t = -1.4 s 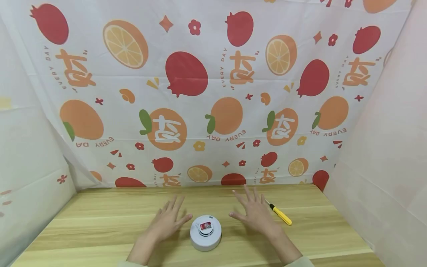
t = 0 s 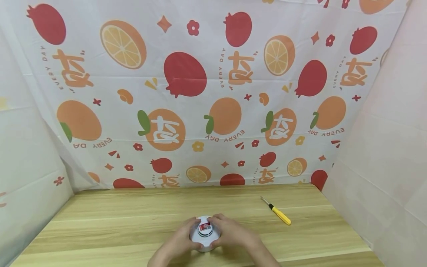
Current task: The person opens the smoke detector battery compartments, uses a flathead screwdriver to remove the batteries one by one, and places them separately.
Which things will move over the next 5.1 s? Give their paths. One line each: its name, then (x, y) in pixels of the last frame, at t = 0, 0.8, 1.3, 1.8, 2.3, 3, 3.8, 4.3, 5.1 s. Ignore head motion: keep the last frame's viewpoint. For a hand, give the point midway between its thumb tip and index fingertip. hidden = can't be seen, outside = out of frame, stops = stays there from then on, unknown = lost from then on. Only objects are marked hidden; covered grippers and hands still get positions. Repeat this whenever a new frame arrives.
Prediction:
white round smoke detector: (205, 233) (205, 234) (206, 234) (205, 232) (205, 228) (207, 221) (209, 221) (208, 223) (210, 227)
left hand: (191, 235) (191, 239) (192, 240) (192, 236) (190, 229) (187, 221) (186, 223) stops
right hand: (196, 235) (198, 237) (198, 237) (201, 233) (203, 227) (206, 220) (209, 216) (208, 221) (208, 230)

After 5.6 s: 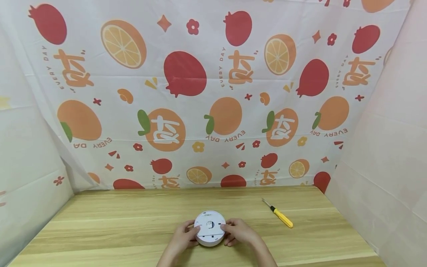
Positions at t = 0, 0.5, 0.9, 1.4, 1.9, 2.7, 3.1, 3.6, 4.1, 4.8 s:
left hand: (185, 226) (187, 226) (190, 227) (190, 228) (190, 227) (190, 229) (191, 230) (191, 231) stops

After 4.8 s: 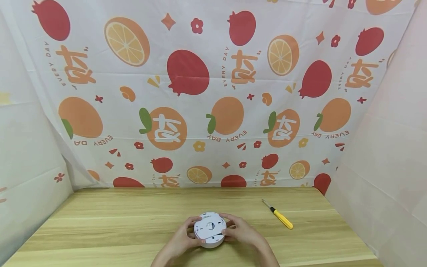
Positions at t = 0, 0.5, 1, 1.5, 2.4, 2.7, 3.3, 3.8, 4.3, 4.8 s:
white detector cover plate: (210, 226) (210, 226) (210, 226) (210, 226) (209, 227) (209, 227) (209, 226) (214, 221) (221, 217) (230, 213)
right hand: (209, 225) (209, 224) (210, 223) (205, 224) (203, 228) (203, 227) (203, 228) (207, 224) (215, 220) (223, 216)

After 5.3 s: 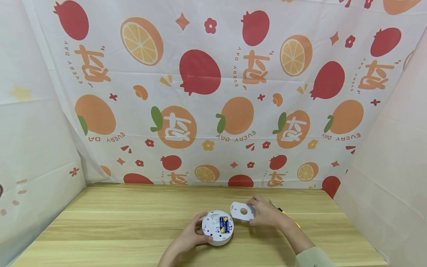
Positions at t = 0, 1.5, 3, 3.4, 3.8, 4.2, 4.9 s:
yellow-handled screwdriver: (281, 210) (281, 210) (284, 215) (284, 215) (279, 212) (274, 211) (266, 213)
blue and yellow battery: (227, 225) (227, 226) (222, 233) stops
right hand: (237, 215) (242, 219) (282, 224) (281, 224) (275, 220) (270, 218) (264, 220)

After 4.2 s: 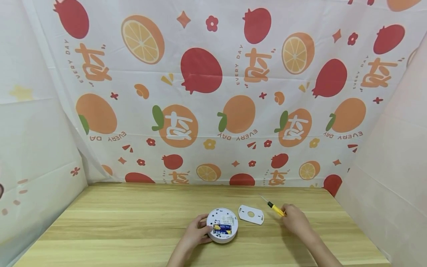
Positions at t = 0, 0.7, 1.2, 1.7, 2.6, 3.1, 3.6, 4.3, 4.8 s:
yellow-handled screwdriver: (277, 210) (269, 212) (262, 217) (259, 222) (255, 225) (249, 223) (244, 223) (250, 223) (255, 224)
right hand: (272, 217) (266, 219) (260, 222) (256, 224) (255, 224) (249, 221) (244, 220) (249, 219) (251, 226)

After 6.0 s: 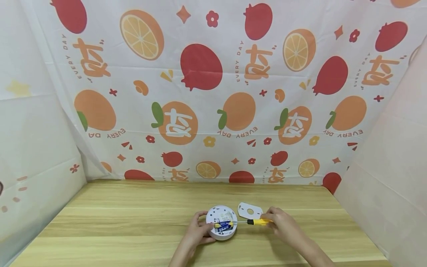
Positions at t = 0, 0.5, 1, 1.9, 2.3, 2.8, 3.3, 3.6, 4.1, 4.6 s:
yellow-handled screwdriver: (257, 222) (258, 223) (258, 222) (260, 214) (259, 215) (255, 220) (254, 219) (253, 218) (250, 214) (238, 216)
blue and yellow battery: (225, 227) (225, 228) (225, 228) (228, 224) (229, 221) (227, 218) (225, 215) stops
right hand: (253, 224) (254, 224) (254, 223) (258, 217) (257, 218) (252, 221) (252, 219) (252, 218) (250, 213) (236, 208)

